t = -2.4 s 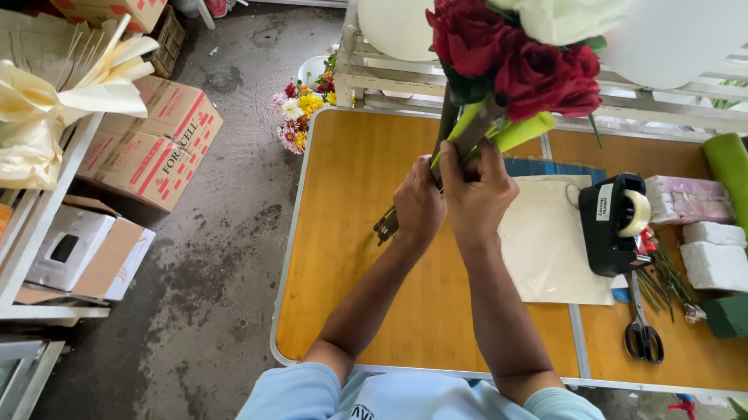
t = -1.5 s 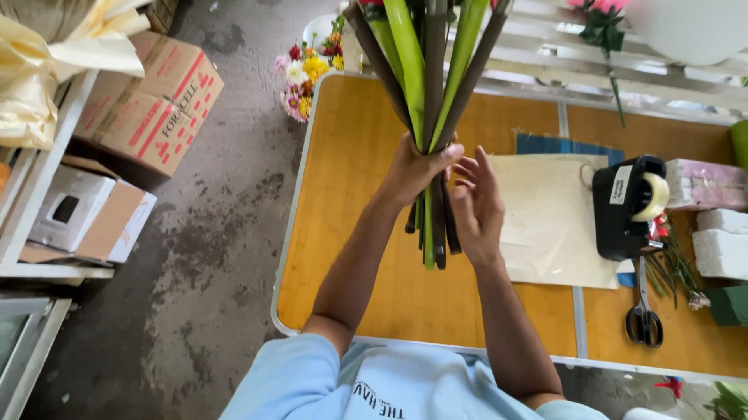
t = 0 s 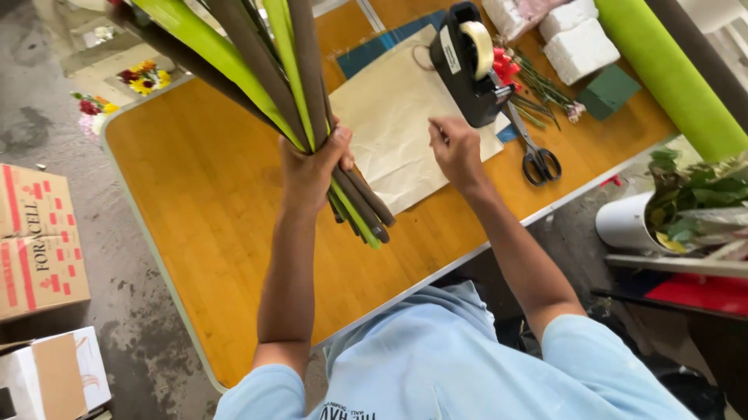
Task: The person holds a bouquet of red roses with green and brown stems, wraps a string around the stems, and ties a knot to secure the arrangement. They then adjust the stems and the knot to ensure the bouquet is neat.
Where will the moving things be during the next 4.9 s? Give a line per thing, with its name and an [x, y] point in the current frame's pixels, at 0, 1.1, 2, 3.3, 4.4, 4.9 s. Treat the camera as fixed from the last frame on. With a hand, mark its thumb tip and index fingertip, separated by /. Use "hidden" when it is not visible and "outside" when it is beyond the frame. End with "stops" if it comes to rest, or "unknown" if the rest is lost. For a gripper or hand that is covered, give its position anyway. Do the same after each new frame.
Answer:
rose bouquet with green and brown stems: [280, 87] [228, 86] [241, 89] [237, 89] [225, 101] [175, 104]
piece of jute string: [421, 56] [416, 79] [402, 96] [371, 135] [371, 135] [303, 106]
black tape dispenser: [470, 64] [470, 64] [470, 64] [475, 33] [412, 64] [412, 64]
left hand: [344, 128]/[341, 126] [305, 136]/[300, 141] [314, 137]/[312, 133] [314, 139]/[308, 143] [291, 139]/[288, 136] [259, 136]/[255, 133]
right hand: [431, 124]/[428, 120] [416, 56]/[414, 63] [368, 128]/[367, 131] [502, 58]/[543, 18] [382, 102]/[379, 95] [356, 105]/[356, 100]

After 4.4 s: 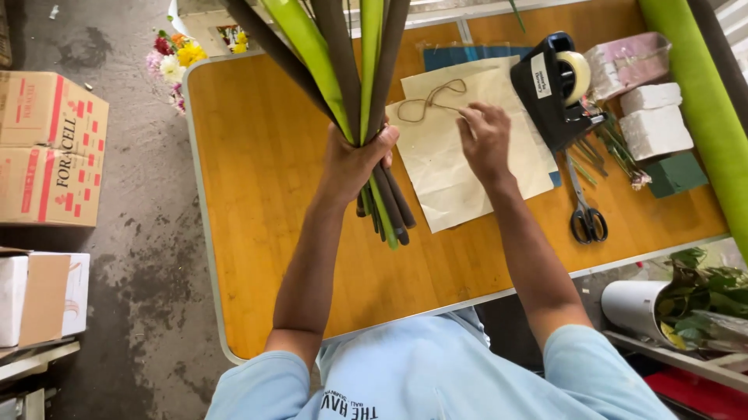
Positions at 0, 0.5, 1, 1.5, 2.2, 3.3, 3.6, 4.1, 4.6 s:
rose bouquet with green and brown stems: [348, 76] [302, 64] [298, 66] [260, 67] [222, 87] [227, 98] [218, 103] [270, 83] [315, 80]
piece of jute string: [432, 102] [415, 102] [437, 217] [398, 196] [326, 150] [349, 116] [322, 148] [358, 135] [389, 149]
left hand: [395, 129]/[392, 126] [367, 118]/[363, 114] [363, 117]/[360, 124] [345, 100]/[339, 109] [349, 107]/[339, 107] [346, 101]/[337, 111] [318, 95]/[312, 99] [335, 97]/[338, 103] [372, 116]/[371, 113]
right hand: [458, 120]/[459, 112] [445, 116]/[447, 111] [500, 154]/[488, 140] [447, 172]/[425, 163] [377, 127]/[370, 125] [398, 88]/[388, 85] [356, 192]/[340, 183] [388, 176]/[377, 181] [437, 130]/[439, 132]

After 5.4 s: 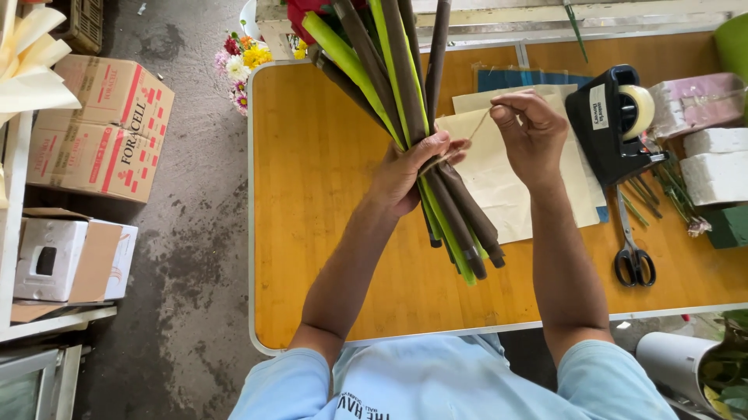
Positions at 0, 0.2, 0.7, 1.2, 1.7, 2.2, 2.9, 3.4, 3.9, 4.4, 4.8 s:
rose bouquet with green and brown stems: [392, 93] [394, 96] [384, 93] [370, 93] [346, 87] [317, 78] [361, 93] [390, 96] [371, 96] [388, 100] [399, 101]
piece of jute string: [456, 149] [460, 152] [437, 148] [430, 142] [423, 125] [405, 147] [444, 134] [454, 142] [465, 138] [478, 126] [485, 132]
left hand: [451, 135]/[440, 139] [453, 134]/[440, 139] [438, 132]/[432, 129] [426, 128]/[423, 121] [422, 121]/[414, 117] [412, 113]/[407, 119] [443, 136]/[436, 138] [460, 159]/[446, 153] [444, 170]/[427, 144] [456, 173]/[440, 156] [463, 171]/[452, 159]
right hand: [492, 104]/[493, 96] [490, 102]/[492, 97] [512, 158]/[496, 170] [446, 148]/[430, 150] [442, 156]/[438, 145] [411, 199]/[400, 201] [464, 121]/[461, 126] [456, 135]/[444, 130] [489, 136]/[479, 125] [541, 71]/[521, 89] [572, 74]/[548, 85]

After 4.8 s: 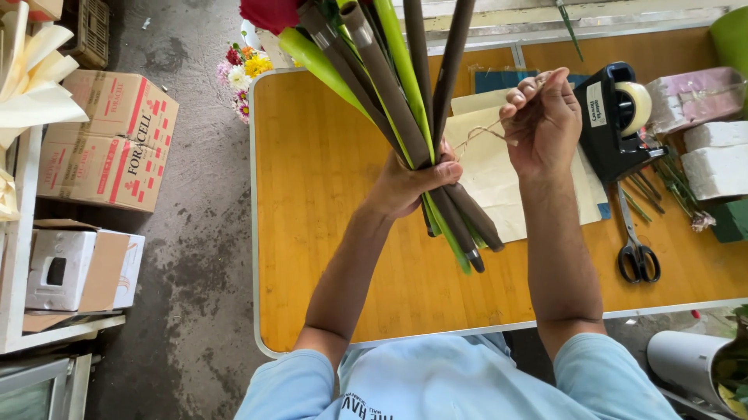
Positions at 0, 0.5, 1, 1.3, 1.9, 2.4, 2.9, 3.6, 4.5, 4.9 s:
rose bouquet with green and brown stems: [394, 103] [382, 98] [381, 98] [401, 98] [385, 98] [367, 93] [377, 98] [324, 108] [340, 113] [350, 104]
piece of jute string: [479, 131] [433, 139] [443, 148] [459, 150] [441, 139] [422, 140] [437, 147] [415, 205] [421, 204] [432, 184]
left hand: [459, 170]/[448, 158] [442, 164]/[430, 160] [440, 166]/[428, 157] [448, 167]/[439, 166] [443, 159]/[433, 157] [435, 160]/[426, 143] [436, 150]/[432, 149] [426, 131]/[413, 132] [446, 165]/[441, 146] [445, 149]/[436, 139]
right hand: [563, 72]/[540, 83] [445, 143]/[431, 125] [444, 139]/[440, 131] [461, 138]/[454, 138] [538, 319]/[482, 317] [431, 146]/[418, 141] [444, 144]/[441, 142] [440, 204]/[450, 175] [433, 199]/[452, 102] [415, 198]/[450, 108]

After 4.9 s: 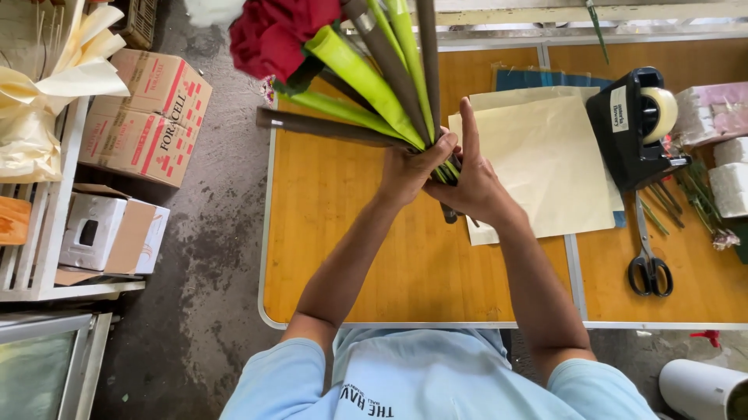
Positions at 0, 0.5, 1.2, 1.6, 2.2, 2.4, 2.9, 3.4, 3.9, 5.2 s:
rose bouquet with green and brown stems: [368, 87] [380, 101] [336, 93] [376, 95] [472, 115] [473, 115] [463, 121] [359, 87] [309, 88] [410, 171]
piece of jute string: [442, 173] [423, 173] [420, 159] [455, 173] [515, 200] [520, 202] [512, 200] [432, 178] [409, 176] [447, 234]
cream wrapping paper sheet: [533, 167] [533, 167] [494, 102] [523, 128] [537, 155] stops
black-handled scissors: [646, 257] [646, 257] [646, 257] [646, 257] [642, 239] [658, 246] [561, 153] [563, 171] stops
left hand: [458, 138]/[450, 128] [436, 156]/[436, 137] [414, 132]/[407, 134] [439, 145]/[429, 139] [507, 169]/[501, 163] [509, 169]/[505, 168] [505, 171]/[490, 163] [444, 119]/[437, 116] [410, 99]/[399, 95] [439, 220]/[434, 221]
right hand: [424, 185]/[465, 97] [448, 147]/[438, 153] [461, 161]/[458, 146] [497, 174]/[505, 180] [627, 240]/[648, 225] [653, 248]/[660, 243] [555, 161]/[559, 152] [469, 215]/[462, 209] [419, 187]/[410, 182] [500, 223]/[494, 205]

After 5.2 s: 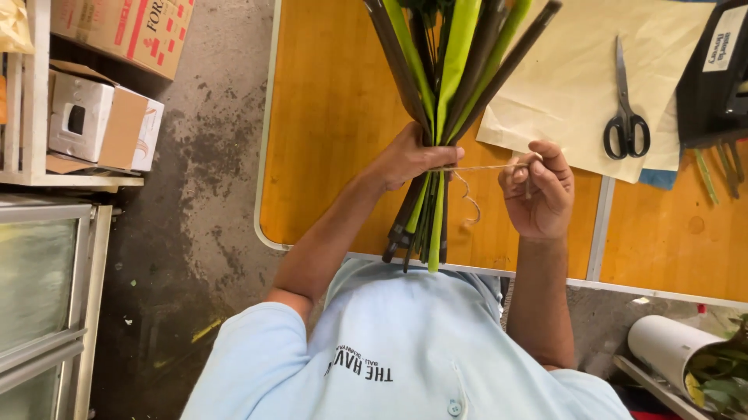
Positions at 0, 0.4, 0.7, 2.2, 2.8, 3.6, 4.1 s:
rose bouquet with green and brown stems: [442, 87] [436, 102] [435, 106] [438, 100] stops
piece of jute string: [470, 170] [461, 164] [458, 164] [459, 150] [448, 147] [438, 142] [439, 141]
left hand: [465, 154]/[458, 154] [452, 157]/[435, 151] [452, 155]/[435, 148] [439, 137]/[432, 129] [413, 149]/[401, 135] [420, 151]/[423, 148] [421, 155]/[423, 153]
right hand: [535, 166]/[534, 144] [527, 160]/[526, 140] [531, 149]/[530, 132] [431, 161]/[440, 151] [428, 157]/[433, 151] [440, 147]/[443, 150] [459, 140]/[450, 151]

